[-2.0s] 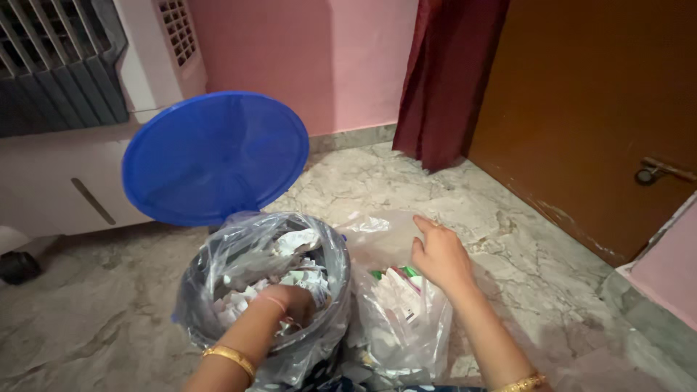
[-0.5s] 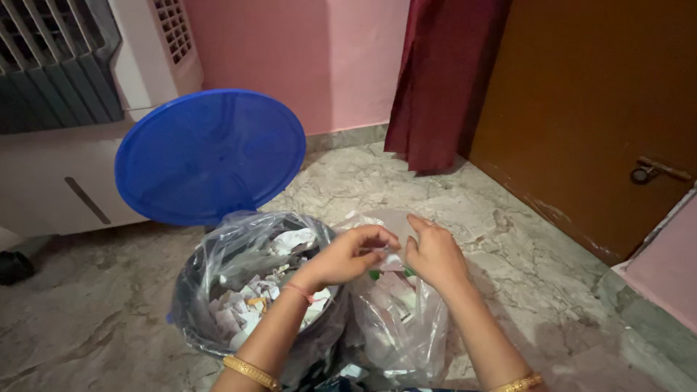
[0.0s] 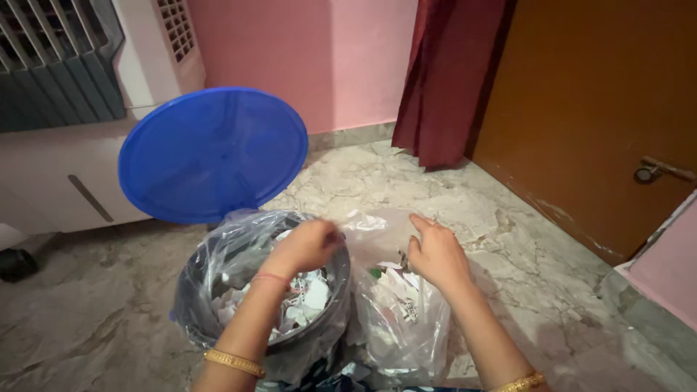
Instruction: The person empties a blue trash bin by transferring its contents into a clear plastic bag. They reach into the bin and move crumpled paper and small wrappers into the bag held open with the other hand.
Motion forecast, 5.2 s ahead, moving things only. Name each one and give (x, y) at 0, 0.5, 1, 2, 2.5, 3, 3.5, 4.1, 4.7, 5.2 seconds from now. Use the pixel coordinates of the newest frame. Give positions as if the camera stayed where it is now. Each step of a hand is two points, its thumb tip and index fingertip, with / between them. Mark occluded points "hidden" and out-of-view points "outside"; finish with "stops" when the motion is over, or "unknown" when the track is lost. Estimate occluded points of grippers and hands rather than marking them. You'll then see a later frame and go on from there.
handful of white paper scraps: hidden (305, 292) (306, 296) (336, 233) (379, 238) (394, 280) stops
left hand: (337, 244)/(336, 239) (315, 323)/(322, 307) (312, 306)/(328, 290) (326, 228)/(336, 223) (381, 246)/(379, 231) (392, 264)/(379, 229) (298, 269)/(296, 254) (296, 293)/(308, 277) (288, 331)/(318, 311) (298, 326)/(305, 315)

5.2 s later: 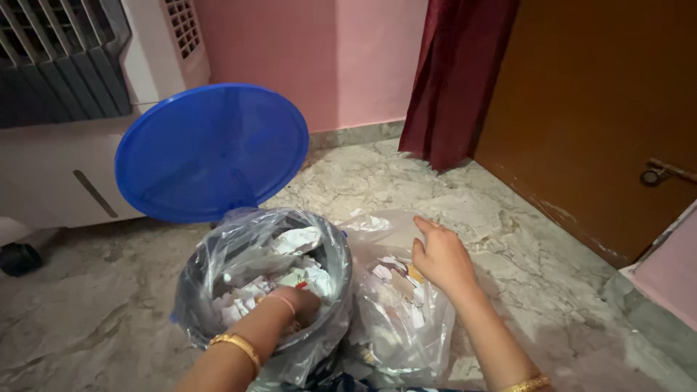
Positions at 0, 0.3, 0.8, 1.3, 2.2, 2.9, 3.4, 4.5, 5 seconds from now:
handful of white and pale green paper scraps: (304, 285) (306, 289) (312, 251) (366, 242) (399, 276) (399, 276) (399, 276) hidden hidden
handful of crumpled white paper: hidden hidden hidden hidden hidden (312, 294) (316, 293) (379, 231) (389, 245)
left hand: (301, 325)/(307, 314) (305, 309)/(306, 302) (315, 258)/(318, 259) (350, 244)/(356, 243) (318, 293)/(313, 275) (299, 320)/(316, 318) (318, 296)/(316, 287) (374, 224)/(383, 224) (383, 255)/(368, 237)

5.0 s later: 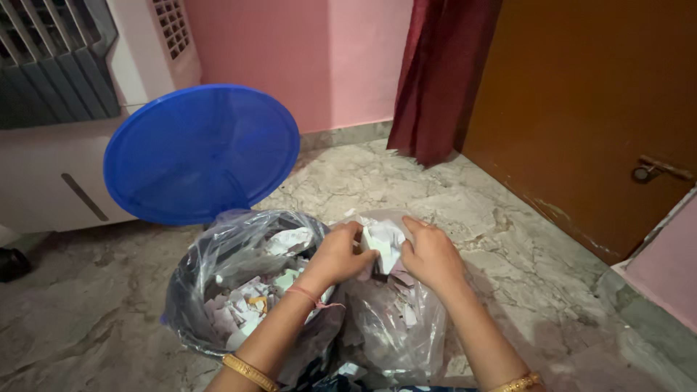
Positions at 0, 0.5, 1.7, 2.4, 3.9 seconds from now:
handful of crumpled white paper: (381, 244) (390, 279) (390, 279) (390, 279) hidden
handful of white and orange scraps: hidden hidden (297, 304) (308, 275) (383, 282)
left hand: (375, 254)/(360, 235) (340, 246)/(333, 243) (305, 314)/(309, 305) (302, 265)/(317, 259) (345, 251)/(342, 247)

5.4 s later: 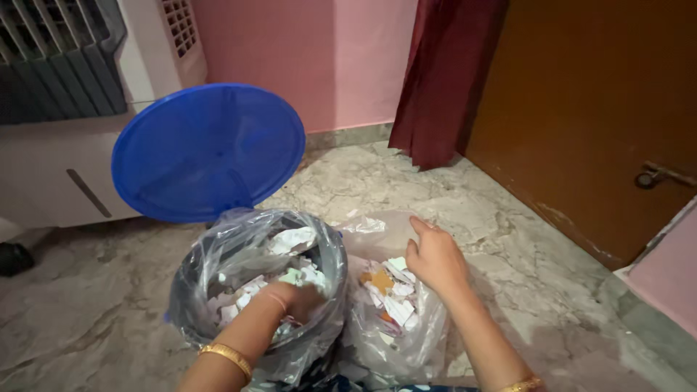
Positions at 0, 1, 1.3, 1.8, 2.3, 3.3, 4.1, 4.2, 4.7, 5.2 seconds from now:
handful of white paper with red wrapper: hidden (306, 300) (305, 284) (340, 234) (370, 260) (382, 267) stops
left hand: (308, 323)/(321, 306) (309, 319)/(319, 320) (304, 282)/(306, 273) (335, 232)/(337, 231) (372, 237)/(376, 233) (309, 318)/(311, 288) (292, 293)/(298, 283) (296, 283)/(299, 281) (287, 298)/(288, 287) (300, 255)/(302, 253)

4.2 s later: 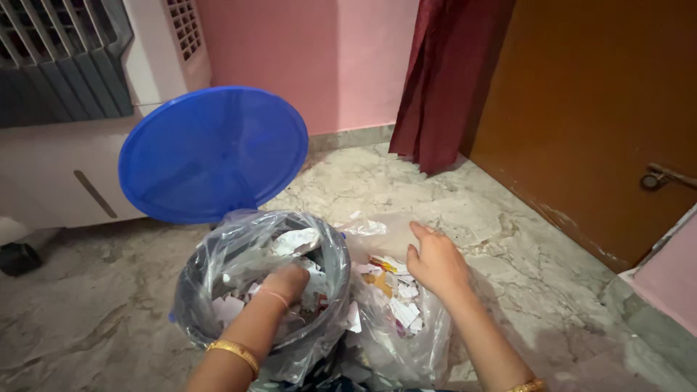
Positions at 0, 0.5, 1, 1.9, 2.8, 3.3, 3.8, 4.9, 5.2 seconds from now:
handful of paper and yellow-brown card scraps: (296, 287) (292, 291) (296, 278) (372, 266) (386, 277) (386, 277) (386, 277) (386, 277) hidden
folded printed paper: hidden hidden hidden hidden hidden hidden (302, 278) (343, 234) (376, 251)
left hand: (299, 284)/(301, 282) (290, 299)/(290, 288) (303, 256)/(305, 254) (363, 245)/(350, 232) (305, 265)/(302, 265) (304, 298)/(305, 289) (307, 291)/(309, 275) (338, 196)/(322, 191) (364, 217)/(350, 204)

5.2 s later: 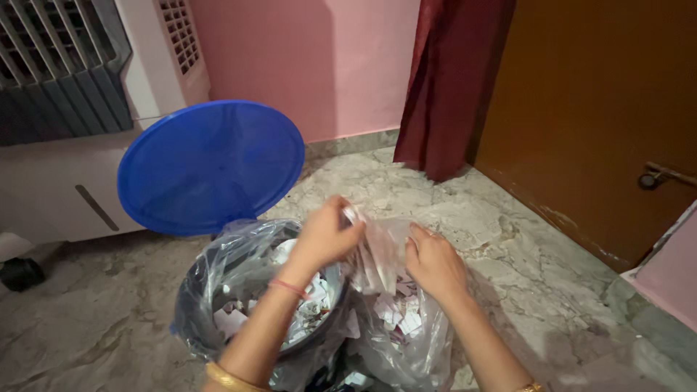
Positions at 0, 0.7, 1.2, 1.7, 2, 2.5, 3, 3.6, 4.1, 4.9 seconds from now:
folded printed paper: (370, 255) (390, 283) (390, 283) (390, 283) (390, 283) (390, 283) hidden hidden hidden hidden
handful of white and pale green paper scraps: hidden hidden hidden (304, 299) (310, 293) (325, 250) (388, 278) (394, 290) stops
handful of white and pink paper scraps: hidden hidden hidden hidden hidden hidden hidden hidden (291, 317) (311, 263)
left hand: (360, 221)/(346, 208) (336, 245)/(335, 242) (298, 330)/(313, 295) (304, 309)/(302, 305) (311, 288)/(310, 275) (321, 237)/(313, 224) (384, 273)/(383, 248) (299, 275)/(300, 274) (281, 337)/(279, 339) (315, 257)/(312, 254)

